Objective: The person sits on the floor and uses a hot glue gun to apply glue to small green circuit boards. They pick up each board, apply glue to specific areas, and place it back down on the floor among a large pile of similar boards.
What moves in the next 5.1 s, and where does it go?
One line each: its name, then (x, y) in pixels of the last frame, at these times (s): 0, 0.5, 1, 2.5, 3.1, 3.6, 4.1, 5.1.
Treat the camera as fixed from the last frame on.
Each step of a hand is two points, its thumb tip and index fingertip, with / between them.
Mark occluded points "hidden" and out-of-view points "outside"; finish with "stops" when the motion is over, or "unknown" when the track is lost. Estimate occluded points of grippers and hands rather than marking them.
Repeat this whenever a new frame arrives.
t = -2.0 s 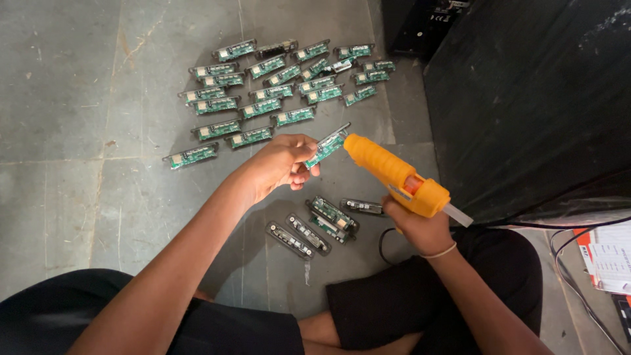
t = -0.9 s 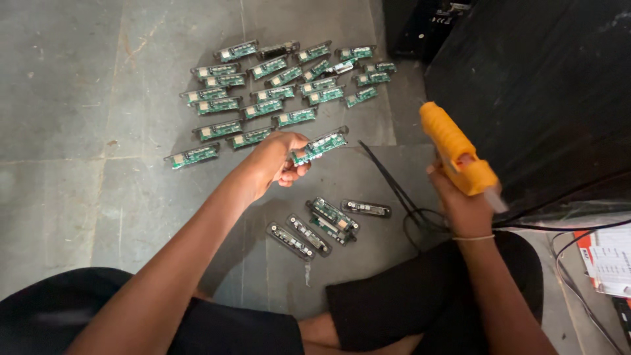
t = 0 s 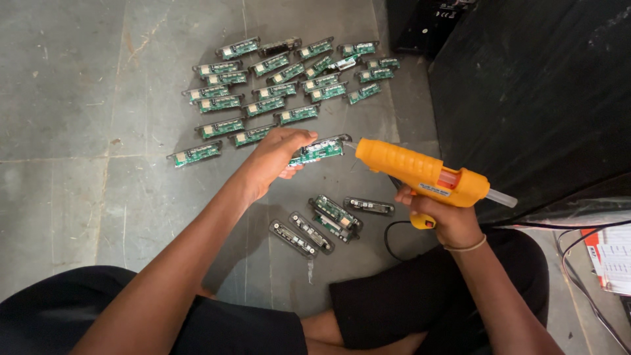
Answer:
yellow hot glue gun: (422, 175) (426, 174) (427, 176) (427, 170) (425, 171) (425, 172) (450, 154) (401, 182)
green circuit board in dark housing: (319, 150) (320, 146) (323, 145) (332, 146) (331, 145) (331, 146) (320, 126) (311, 119)
left hand: (313, 135)/(314, 153) (314, 129)/(309, 151) (316, 129)/(309, 150) (322, 131)/(328, 161) (320, 133)/(327, 161) (321, 132)/(326, 162) (313, 121)/(321, 121) (311, 119)/(318, 128)
right hand: (415, 202)/(409, 183) (412, 201)/(410, 188) (417, 204)/(412, 192) (410, 197)/(412, 188) (412, 198)/(413, 185) (412, 199)/(412, 186) (421, 179)/(429, 164) (387, 199)/(396, 189)

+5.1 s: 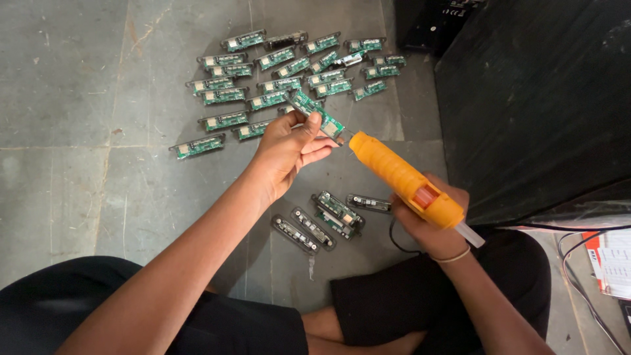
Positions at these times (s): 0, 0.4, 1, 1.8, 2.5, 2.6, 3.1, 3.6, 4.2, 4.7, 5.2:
yellow hot glue gun: (406, 180) (402, 183) (408, 183) (411, 183) (446, 157) (469, 153) (466, 150) (464, 149) (448, 151) stops
green circuit board in dark housing: (315, 114) (316, 116) (314, 115) (315, 112) (308, 135) (297, 138) (286, 145) (330, 119) stops
green circuit board in dark housing: (339, 209) (339, 209) (339, 209) (339, 209) (339, 209) (339, 209) (339, 209) (339, 209) (341, 210) (336, 196) (332, 154)
left hand: (316, 114)/(322, 124) (319, 116)/(324, 126) (316, 119)/(322, 115) (318, 121)/(323, 114) (309, 147)/(304, 134) (294, 154)/(293, 140) (285, 156)/(283, 141) (322, 110)/(316, 104) (317, 208)/(326, 192) (317, 191)/(320, 184) (316, 124)/(314, 125)
right hand: (392, 198)/(401, 188) (389, 198)/(399, 193) (393, 201)/(398, 191) (394, 202)/(400, 194) (420, 178)/(423, 161) (446, 166)/(455, 146) (445, 160)/(445, 148) (446, 158)/(447, 143) (428, 166)/(433, 149) (430, 162)/(429, 150) (426, 164)/(424, 152)

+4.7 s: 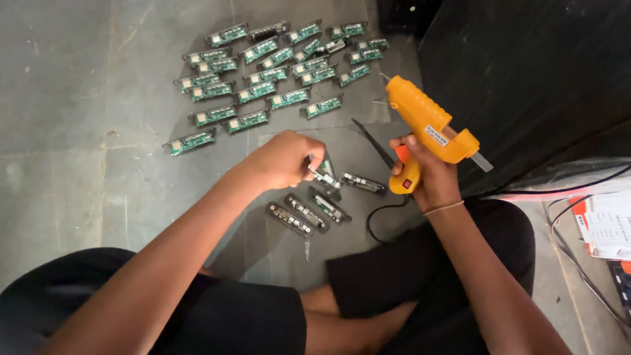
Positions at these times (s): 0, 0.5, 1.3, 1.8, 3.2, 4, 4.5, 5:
yellow hot glue gun: (428, 126) (423, 127) (420, 128) (388, 144) (372, 155) (377, 152) stops
green circuit board in dark housing: (324, 177) (315, 135) (309, 134) (305, 117) stops
left hand: (308, 175)/(310, 168) (300, 109)/(299, 112) (314, 147)/(317, 139) (286, 94)/(290, 132) (289, 98)/(297, 120) stops
right hand: (411, 140)/(410, 129) (407, 141)/(405, 130) (396, 154)/(399, 138) (394, 171)/(383, 141) (360, 183)/(362, 179) (365, 182)/(369, 174) stops

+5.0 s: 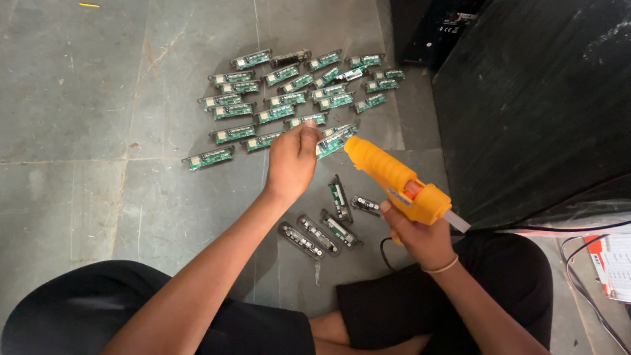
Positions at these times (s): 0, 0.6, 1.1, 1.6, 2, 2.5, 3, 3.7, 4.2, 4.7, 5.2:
yellow hot glue gun: (398, 181) (397, 183) (397, 183) (409, 177) (413, 174) (399, 184) (392, 185) (365, 201) (384, 181) (428, 175) (426, 176)
left hand: (311, 123)/(319, 141) (311, 123)/(320, 140) (310, 122)/(319, 142) (312, 124)/(320, 143) (310, 123)/(319, 143) (310, 123)/(318, 142) (311, 123)/(318, 143) (315, 123)/(314, 145) (307, 120)/(315, 141) (303, 114)/(317, 136) (304, 110)/(316, 136)
right hand: (383, 208)/(389, 201) (382, 208)/(387, 206) (381, 211)/(386, 207) (392, 199)/(398, 192) (400, 194)/(402, 173) (386, 208)/(386, 195) (379, 213)/(378, 202) (363, 219)/(374, 195) (385, 195)/(396, 180) (413, 201)/(407, 190) (414, 199)/(408, 181)

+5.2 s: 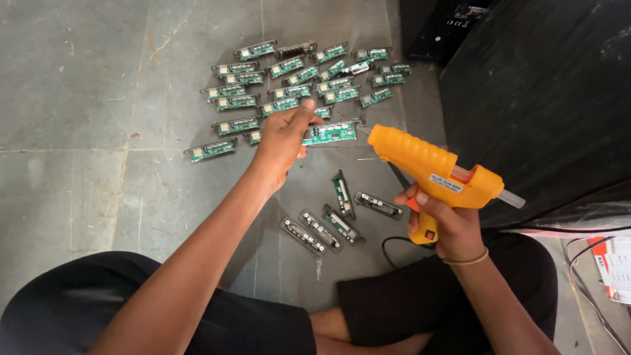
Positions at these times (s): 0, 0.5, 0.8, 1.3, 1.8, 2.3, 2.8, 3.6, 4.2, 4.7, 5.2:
yellow hot glue gun: (434, 172) (432, 173) (430, 173) (430, 172) (430, 172) (435, 171) (432, 171) (430, 171) (421, 174) (443, 167) (419, 180)
green circuit board in dark housing: (330, 132) (328, 132) (327, 129) (329, 127) (334, 131) (339, 134) (341, 135) (340, 133) (340, 132) (333, 115) (324, 108)
left hand: (310, 102)/(322, 129) (307, 100)/(319, 128) (303, 98)/(317, 125) (302, 98)/(316, 123) (303, 110)/(325, 140) (308, 119)/(328, 151) (312, 121)/(329, 156) (310, 119)/(320, 153) (308, 117)/(319, 151) (320, 110)/(334, 133) (320, 109)/(327, 115)
right hand: (421, 195)/(415, 177) (420, 198)/(413, 179) (418, 198)/(412, 182) (420, 199)/(413, 183) (415, 200)/(415, 181) (417, 196)/(418, 174) (414, 199)/(417, 173) (412, 197)/(416, 178) (409, 203)/(410, 184) (422, 192)/(422, 171) (400, 207)/(400, 195)

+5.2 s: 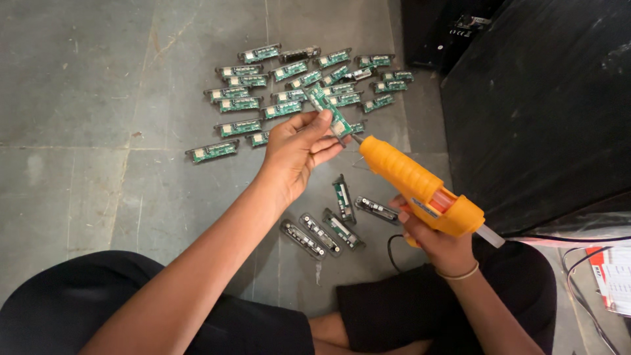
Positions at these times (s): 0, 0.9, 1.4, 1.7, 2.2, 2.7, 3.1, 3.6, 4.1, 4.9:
yellow hot glue gun: (421, 187) (419, 189) (419, 190) (423, 189) (422, 190) (422, 190) (420, 191) (448, 167) (519, 149) (503, 152)
green circuit board in dark housing: (328, 113) (326, 115) (328, 115) (328, 113) (328, 110) (331, 113) (327, 113) (316, 136) (303, 140) (320, 142)
left hand: (325, 115)/(331, 120) (328, 116)/(333, 125) (327, 116)/(331, 124) (327, 118)/(333, 121) (324, 118)/(332, 114) (328, 120)/(335, 118) (324, 118)/(332, 116) (310, 142)/(308, 134) (298, 147)/(296, 140) (306, 146)/(313, 139)
right hand: (401, 214)/(401, 201) (398, 214)/(405, 204) (399, 214)/(406, 206) (403, 217)/(406, 210) (403, 219)/(405, 214) (405, 219)/(404, 211) (407, 220)/(404, 211) (430, 186)/(436, 164) (526, 165)/(486, 152) (501, 169)/(470, 150)

